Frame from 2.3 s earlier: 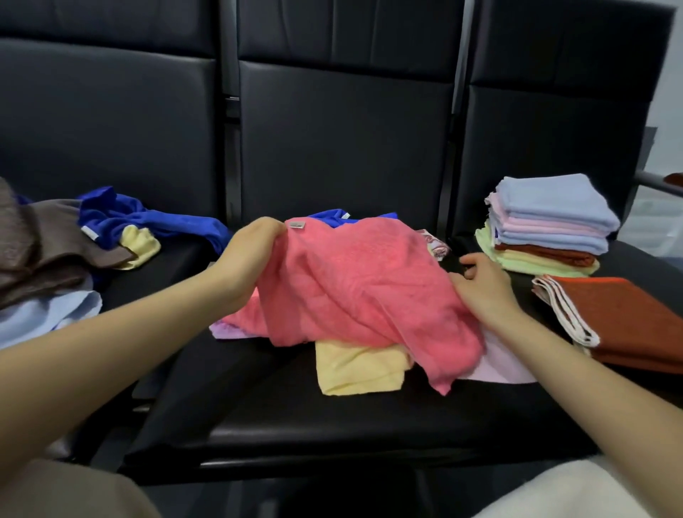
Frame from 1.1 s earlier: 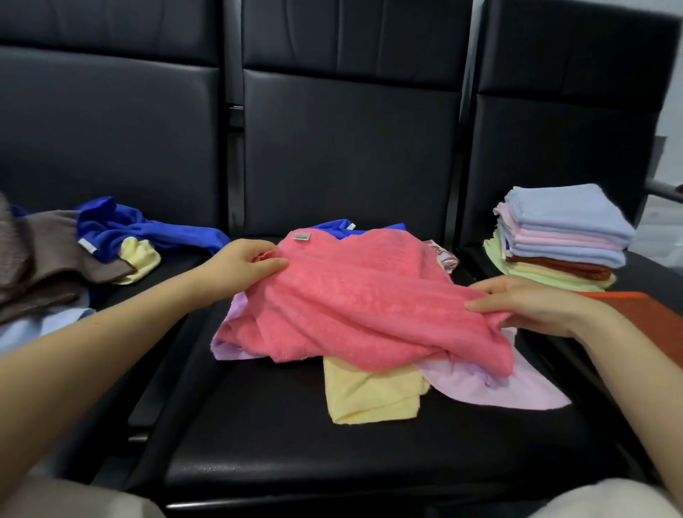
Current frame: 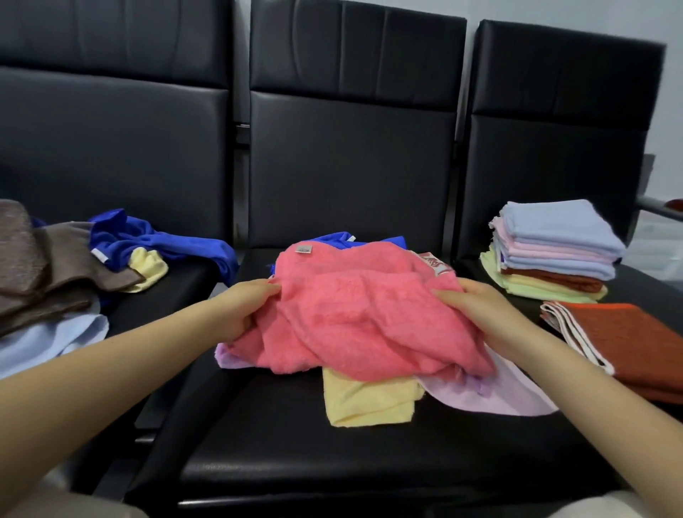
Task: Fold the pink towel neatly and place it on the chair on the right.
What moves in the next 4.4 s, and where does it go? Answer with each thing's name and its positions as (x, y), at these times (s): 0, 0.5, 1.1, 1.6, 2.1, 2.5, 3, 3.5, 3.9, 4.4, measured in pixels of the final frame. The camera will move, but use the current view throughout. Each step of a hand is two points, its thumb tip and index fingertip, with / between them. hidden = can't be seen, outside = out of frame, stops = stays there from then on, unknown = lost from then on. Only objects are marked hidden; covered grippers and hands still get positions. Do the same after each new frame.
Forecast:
pink towel: (359, 310) (369, 338) (380, 340) (372, 337) (361, 335) (364, 336) (362, 333) (373, 302) (390, 170) (364, 258)
left hand: (282, 288)/(290, 295) (290, 337)/(289, 352) (281, 266)/(279, 278) (296, 274)/(299, 280) (276, 270)/(282, 273) (277, 281)/(276, 291) (271, 268)/(269, 283) (249, 204)/(252, 206) outside (238, 63)/(235, 60)
right hand: (430, 292)/(423, 288) (445, 329)/(435, 329) (466, 285)/(464, 285) (449, 298)/(445, 304) (415, 270)/(415, 277) (427, 285)/(429, 291) (450, 293)/(448, 294) (484, 200)/(481, 201) (550, 30)/(557, 16) (507, 103)/(504, 84)

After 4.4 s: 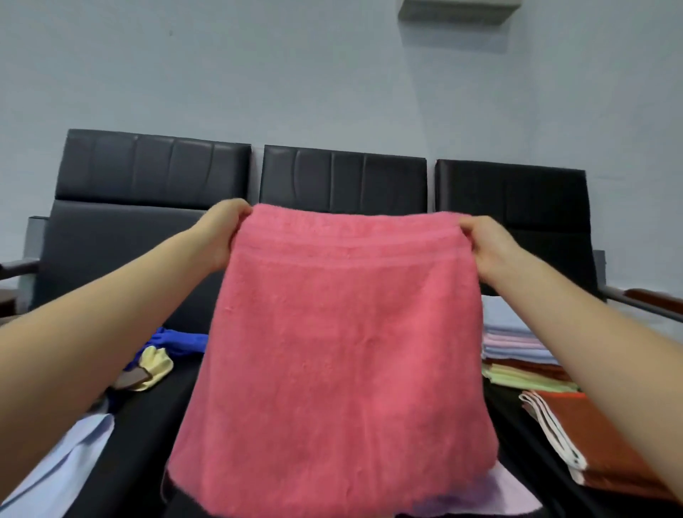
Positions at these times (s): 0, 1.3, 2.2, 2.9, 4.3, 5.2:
pink towel: (344, 358) (346, 444) (354, 445) (345, 458) (348, 473) (346, 420)
left hand: (252, 219)/(249, 221) (260, 403)/(252, 388) (226, 472)/(219, 473) outside (300, 468)/(291, 492) (271, 387)/(269, 385)
right hand: (444, 237)/(438, 226) (442, 415)/(443, 415) (484, 475)/(476, 453) outside (423, 474)/(416, 492) (411, 380)/(423, 392)

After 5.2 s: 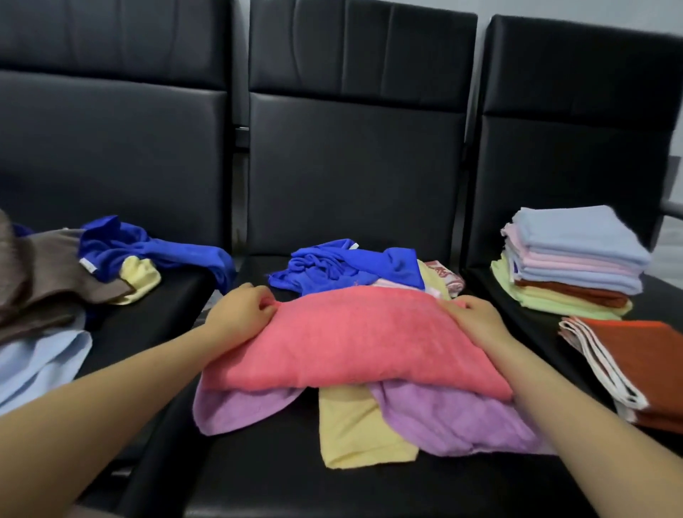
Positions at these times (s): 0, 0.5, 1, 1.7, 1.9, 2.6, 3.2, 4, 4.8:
pink towel: (357, 340) (355, 338) (410, 337) (357, 353) (349, 349) (305, 350) (303, 347) (524, 335) (676, 360)
left hand: (272, 303)/(271, 301) (257, 306)/(248, 293) (315, 296)/(321, 288) (312, 276)/(328, 308) (334, 287)/(333, 307) (266, 322)/(261, 331) (278, 307)/(276, 318) (467, 292)/(470, 294) (616, 364)/(602, 349)
right hand: (435, 300)/(449, 314) (455, 297)/(448, 312) (513, 282)/(506, 286) (368, 274)/(359, 262) (397, 296)/(399, 279) (348, 313)/(378, 338) (315, 305)/(322, 310) (547, 287)/(527, 298) outside

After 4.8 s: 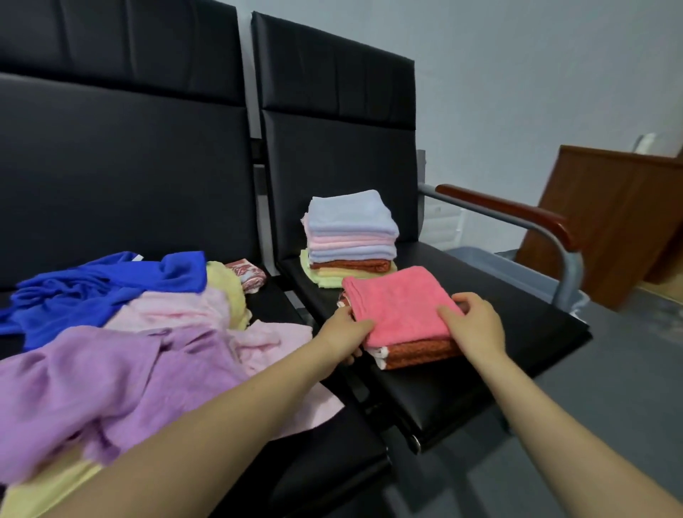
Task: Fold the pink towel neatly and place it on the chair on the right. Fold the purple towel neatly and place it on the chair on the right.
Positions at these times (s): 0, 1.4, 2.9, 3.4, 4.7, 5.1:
purple towel: (123, 385) (132, 391) (159, 392) (122, 388) (173, 358) (146, 350)
left hand: (371, 321)/(366, 310) (1, 386)/(4, 350) (34, 457)/(64, 411) outside outside (52, 378)/(65, 400)
right hand: (440, 305)/(450, 297) (119, 316)/(130, 332) (163, 350)/(189, 350) (172, 298)/(181, 318) (192, 267)/(194, 282) (167, 329)/(192, 337)

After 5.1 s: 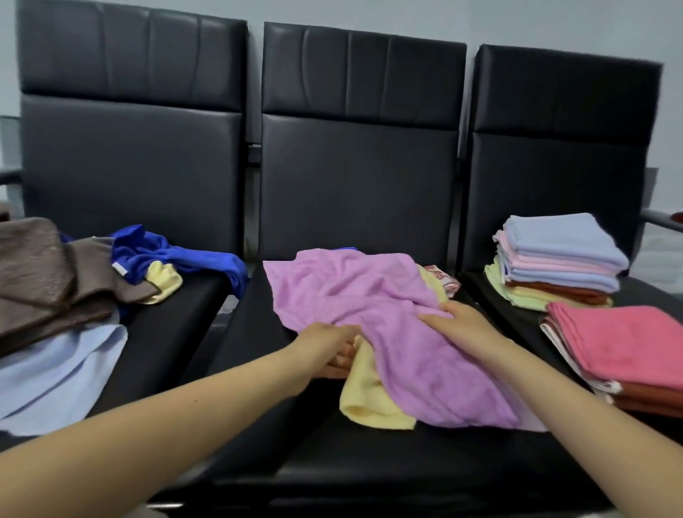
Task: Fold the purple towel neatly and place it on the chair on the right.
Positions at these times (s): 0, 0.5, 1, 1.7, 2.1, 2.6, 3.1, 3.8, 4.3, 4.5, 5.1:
purple towel: (390, 326) (401, 329) (403, 312) (367, 329) (366, 333) (361, 335) (363, 333) (370, 317) (358, 315) stops
left hand: (359, 328)/(360, 345) (402, 335)/(391, 344) (314, 235)/(329, 248) (318, 332)/(284, 353) (308, 321)/(306, 339) (289, 305)/(287, 314) (386, 435)/(375, 406) (364, 347)/(360, 365) (335, 319)/(322, 329) (317, 304)/(299, 320) (296, 316)/(294, 323)
right hand: (414, 313)/(428, 325) (429, 295)/(417, 287) (477, 254)/(476, 263) (438, 327)/(438, 332) (448, 348)/(442, 335) (458, 305)/(465, 316) (429, 315)/(441, 325) (412, 352)/(406, 362) (423, 327)/(432, 337) (445, 314)/(441, 315) (436, 300)/(444, 314)

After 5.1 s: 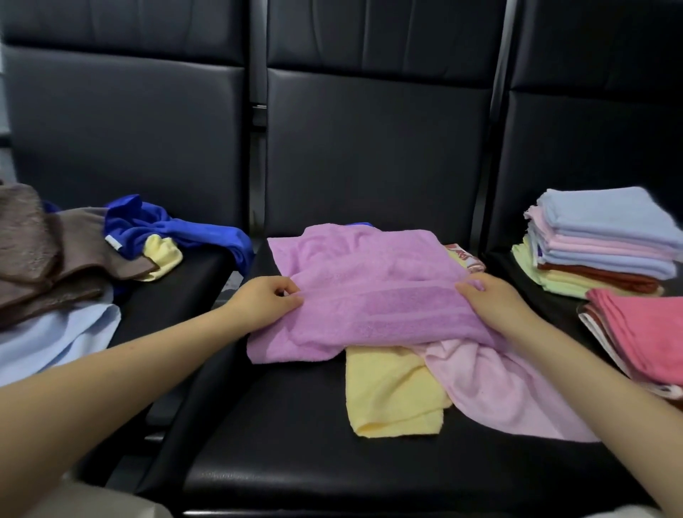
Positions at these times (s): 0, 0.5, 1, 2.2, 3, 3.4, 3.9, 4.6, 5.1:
purple towel: (371, 294) (375, 290) (385, 328) (398, 334) (398, 341) (399, 336) (400, 337) (396, 339) (392, 333)
left hand: (303, 296)/(300, 303) (298, 260)/(302, 272) (308, 348)/(293, 373) (336, 304)/(336, 321) (301, 256)/(300, 263) (298, 283)/(293, 291) (311, 284)/(294, 301) (304, 295)/(295, 289) (274, 224)/(286, 234)
right hand: (459, 282)/(468, 298) (470, 268)/(477, 284) (488, 333)/(500, 350) (470, 305)/(482, 321) (479, 295)/(474, 295) (484, 247)/(473, 248) (460, 271)/(452, 266) (464, 268)/(465, 268) (474, 246)/(473, 255)

